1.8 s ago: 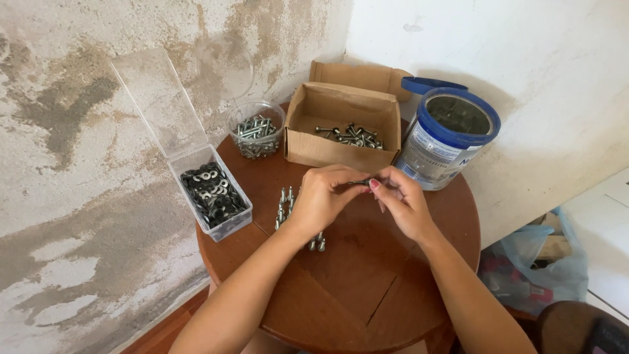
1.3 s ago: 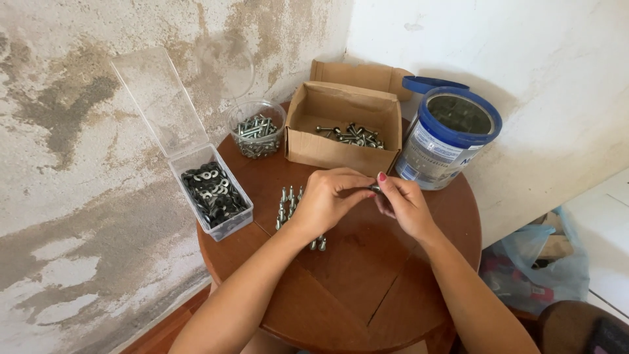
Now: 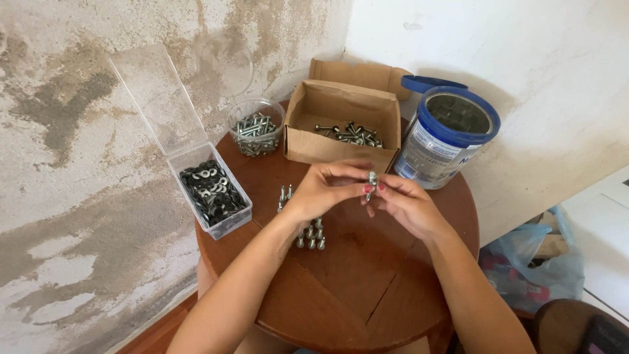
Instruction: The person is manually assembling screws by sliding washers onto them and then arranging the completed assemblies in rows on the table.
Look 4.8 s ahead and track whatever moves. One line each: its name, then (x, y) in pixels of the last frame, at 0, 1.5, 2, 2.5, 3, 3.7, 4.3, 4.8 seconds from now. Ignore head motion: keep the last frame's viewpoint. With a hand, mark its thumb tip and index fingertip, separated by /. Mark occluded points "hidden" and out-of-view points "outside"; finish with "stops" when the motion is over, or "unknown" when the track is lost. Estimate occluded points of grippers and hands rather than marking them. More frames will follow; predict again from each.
silver hex screw with fitted washer: (371, 185) (373, 193) (377, 198) (376, 192) (376, 191) (373, 189) (377, 190) (372, 187)
left hand: (371, 192)/(372, 173) (373, 199)/(377, 184) (381, 203)/(384, 188) (377, 198)/(378, 183) (377, 198)/(379, 181) (376, 191)/(379, 177) (378, 195)/(381, 181) (375, 192)/(378, 176)
right hand: (379, 187)/(364, 183) (371, 201)/(365, 197) (362, 213)/(370, 202) (370, 202)/(368, 199) (368, 205)/(367, 201) (372, 197)/(364, 194) (365, 204)/(372, 195) (368, 200)/(366, 188)

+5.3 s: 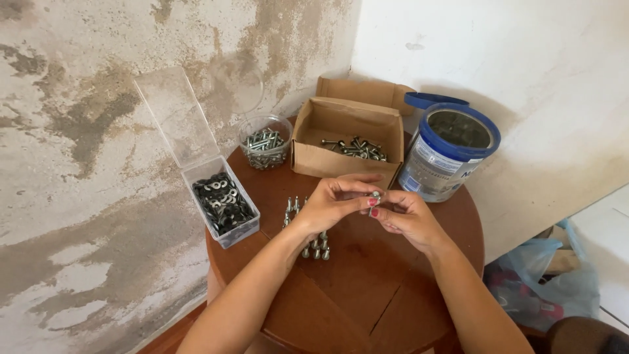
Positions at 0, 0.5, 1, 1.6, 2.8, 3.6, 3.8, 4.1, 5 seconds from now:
silver hex screw with fitted washer: (374, 199) (375, 200) (378, 199) (377, 199) (368, 134) hidden hidden hidden hidden
silver hex screw: hidden hidden hidden hidden (322, 211) (322, 211) (322, 212) (326, 210) (388, 165)
left hand: (377, 202)/(379, 187) (376, 203)/(379, 187) (378, 203)/(382, 188) (378, 209)/(379, 188) (231, 216)/(232, 207) (216, 190)/(219, 197) (221, 193)/(222, 190) (228, 192)/(226, 189) (356, 178)/(349, 161)
right hand: (371, 211)/(366, 203) (374, 209)/(368, 198) (374, 213)/(370, 199) (374, 213)/(379, 203) (366, 146)/(372, 141) (329, 209)/(326, 205) (327, 209)/(325, 206) (330, 211)/(327, 207) (390, 159)/(388, 153)

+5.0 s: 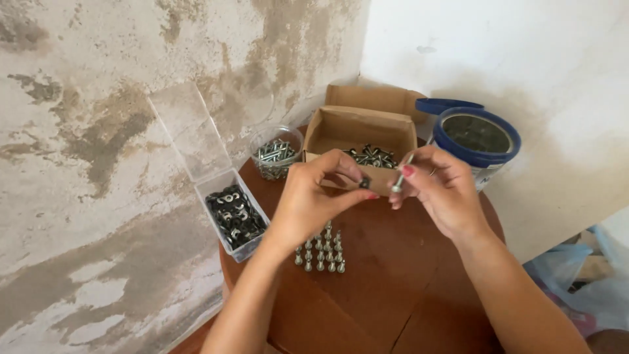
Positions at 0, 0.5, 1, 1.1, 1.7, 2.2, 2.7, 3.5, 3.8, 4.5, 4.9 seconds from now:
silver hex screw: (402, 177) (377, 178) (364, 180) (367, 179) (365, 184) (366, 180) (368, 184) (366, 183) (367, 178) stops
left hand: (369, 194)/(361, 176) (362, 179)/(357, 162) (366, 188)/(361, 172) (367, 188)/(362, 172) (367, 191)/(360, 175) (364, 184)/(359, 167) stops
right hand: (405, 171)/(402, 165) (379, 182)/(376, 173) (376, 182)/(372, 174) (378, 182)/(372, 174) (377, 183)/(375, 173) (375, 184)/(372, 172) (378, 174)/(375, 198) (381, 172)/(373, 189) (371, 183)/(373, 171) (384, 170)/(377, 184) (376, 181)/(376, 169)

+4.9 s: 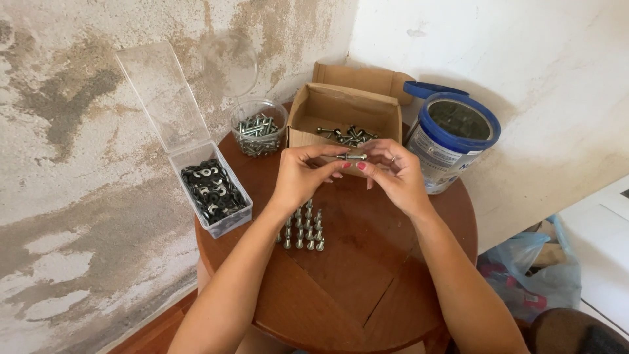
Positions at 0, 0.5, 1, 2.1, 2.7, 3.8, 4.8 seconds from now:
black rubber-backed washer: (346, 156) (348, 162) (345, 157) (350, 163) (346, 158) (354, 166) (354, 166)
left hand: (347, 166)/(346, 149) (351, 171)/(352, 154) (348, 167)/(342, 152) (351, 173)/(350, 154) (347, 166)/(348, 149) (355, 176)/(354, 158) (353, 175)/(356, 158)
right hand: (361, 161)/(361, 149) (367, 157)/(359, 164) (367, 157)/(360, 158) (366, 156)/(358, 169) (359, 163)/(358, 152) (367, 155)/(362, 175) (369, 155)/(355, 163)

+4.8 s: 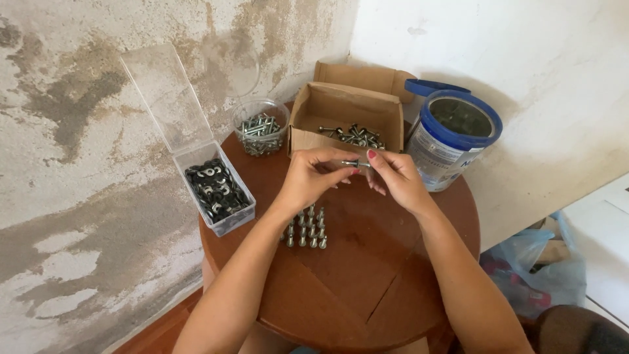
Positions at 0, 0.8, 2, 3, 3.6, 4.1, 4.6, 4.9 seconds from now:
right hand: (372, 153)/(358, 161) (369, 152)/(365, 174) (370, 155)/(361, 160) (365, 166)/(363, 155) (365, 165)/(360, 164) (367, 155)/(362, 180) (366, 161)/(358, 167) (366, 156)/(357, 179)

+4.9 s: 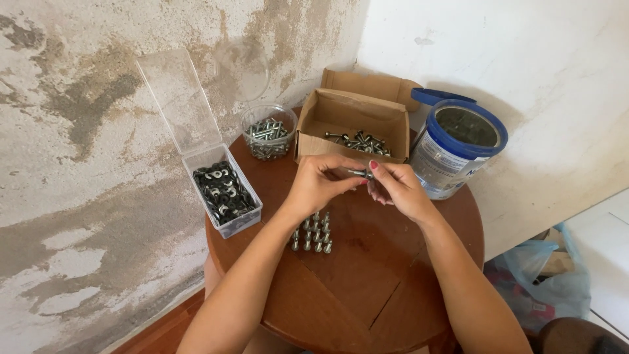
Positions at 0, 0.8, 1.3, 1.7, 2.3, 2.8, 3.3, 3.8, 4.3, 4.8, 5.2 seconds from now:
silver hex screw: (361, 173) (359, 175) (362, 155) (369, 167) (369, 170) (366, 167) (365, 172) (368, 174) stops
black rubber-backed washer: (367, 174) (366, 175) (363, 154) (370, 166) (370, 168) (366, 165) (366, 167) (369, 169) (366, 169) (367, 170) (371, 173)
left hand: (366, 183)/(366, 166) (367, 184)/(367, 167) (364, 166)/(362, 151) (366, 173)/(369, 158) (369, 175)/(370, 161) (365, 172)/(367, 158) (367, 173)/(368, 159) (368, 175)/(370, 161) (367, 174)/(369, 160) (367, 176)/(368, 162) (371, 178)/(372, 164)
right hand: (372, 162)/(363, 184) (371, 163)/(363, 183) (371, 170)/(365, 167) (369, 175)/(357, 161) (360, 181)/(357, 168) (363, 178)/(358, 174) (364, 181)/(353, 174) (358, 188)/(360, 180) (365, 183)/(357, 173) (365, 185)/(359, 172) (362, 189)/(362, 176)

